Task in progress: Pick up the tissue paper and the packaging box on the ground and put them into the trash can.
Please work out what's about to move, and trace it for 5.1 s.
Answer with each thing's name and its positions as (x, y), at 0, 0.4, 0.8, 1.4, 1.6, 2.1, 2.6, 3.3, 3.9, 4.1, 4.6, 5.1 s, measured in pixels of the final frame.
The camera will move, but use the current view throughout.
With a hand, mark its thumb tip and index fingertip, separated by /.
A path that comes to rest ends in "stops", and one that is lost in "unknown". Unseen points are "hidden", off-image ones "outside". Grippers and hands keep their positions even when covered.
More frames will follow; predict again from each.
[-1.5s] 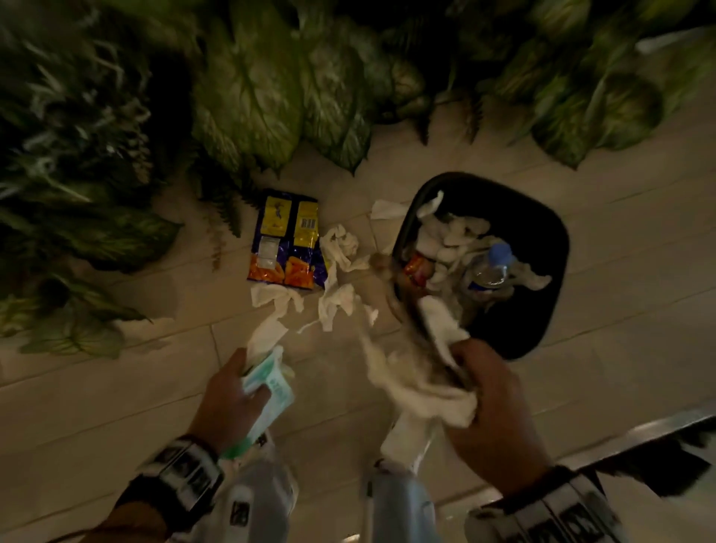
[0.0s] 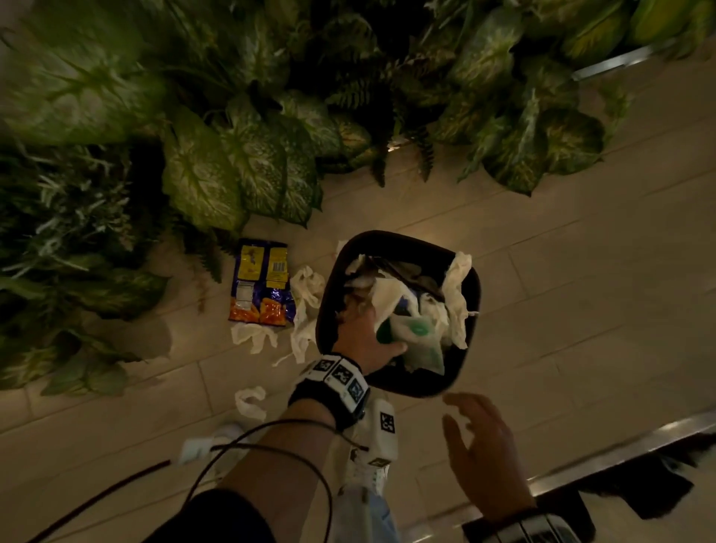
purple and yellow snack bag: (261, 283) (261, 283) (261, 283) (261, 283) (261, 283) (272, 286) (277, 299) (238, 285) (206, 291) (205, 298) (217, 299) (207, 348)
green and white wipes packet: (414, 339) (396, 343) stops
small curled tissue: (251, 402) (251, 402) (251, 402) (248, 394) (239, 361) (261, 325) (263, 324) (216, 304) (170, 304) (170, 313) (182, 318) (145, 374)
crumpled white tissue: (254, 335) (254, 335) (254, 335) (254, 335) (254, 335) (236, 338) hidden hidden hidden hidden hidden hidden
twisted white tissue: (301, 339) (301, 339) (301, 339) (317, 349) (304, 334) hidden hidden hidden hidden hidden hidden hidden
wadded white tissue: (307, 286) (307, 286) (307, 286) (307, 286) (307, 286) (324, 280) hidden hidden hidden hidden hidden hidden
long white tissue strip: (342, 254) (342, 254) (342, 254) (342, 254) (342, 254) (342, 254) (345, 257) (320, 248) (275, 314) (258, 347) (313, 338) (282, 397)
left hand: (409, 345)/(380, 305) (283, 385)/(278, 371) (251, 435)/(243, 426) (254, 406)/(261, 388) (244, 372)/(250, 362) (283, 341)/(267, 323) (266, 336)/(267, 324) (228, 313)/(225, 290) (190, 308)/(182, 296) (191, 319)/(188, 310) (198, 319)/(191, 307) (184, 373)/(179, 355)
right hand: (447, 419)/(440, 400) (407, 470)/(394, 449) (282, 389)/(282, 377) (302, 356)/(300, 345) (311, 334)/(304, 329) (290, 296)/(301, 274) (335, 271)/(358, 255) (322, 258)/(332, 254) (276, 330)/(283, 318) (267, 365)/(272, 351) (320, 356)/(330, 348) (301, 415)/(303, 394)

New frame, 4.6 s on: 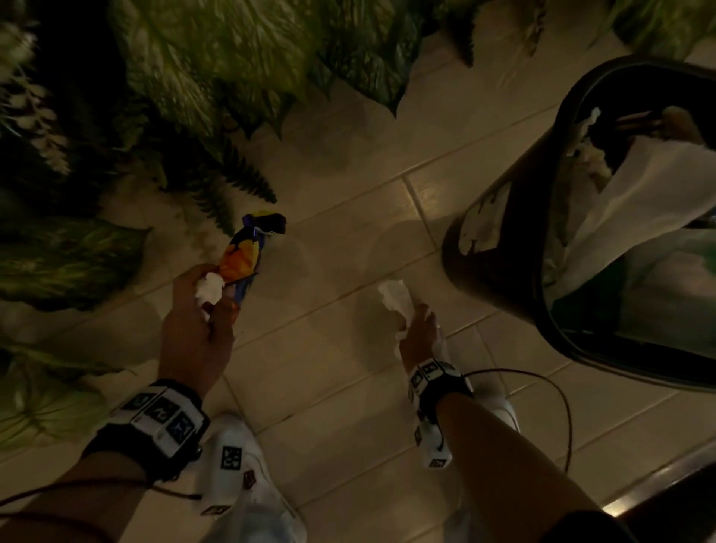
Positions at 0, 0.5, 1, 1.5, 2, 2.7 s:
purple and yellow snack bag: (245, 256) (278, 343) (626, 443) outside (642, 176) (705, 185)
small curled tissue: (209, 289) (220, 419) hidden hidden outside hidden
long white tissue strip: (399, 305) (536, 441) outside outside hidden hidden
left hand: (226, 292)/(209, 271) (256, 411)/(231, 370) unknown
right hand: (403, 330)/(415, 317) (531, 464)/(525, 420) outside (639, 329)/(651, 219) outside outside

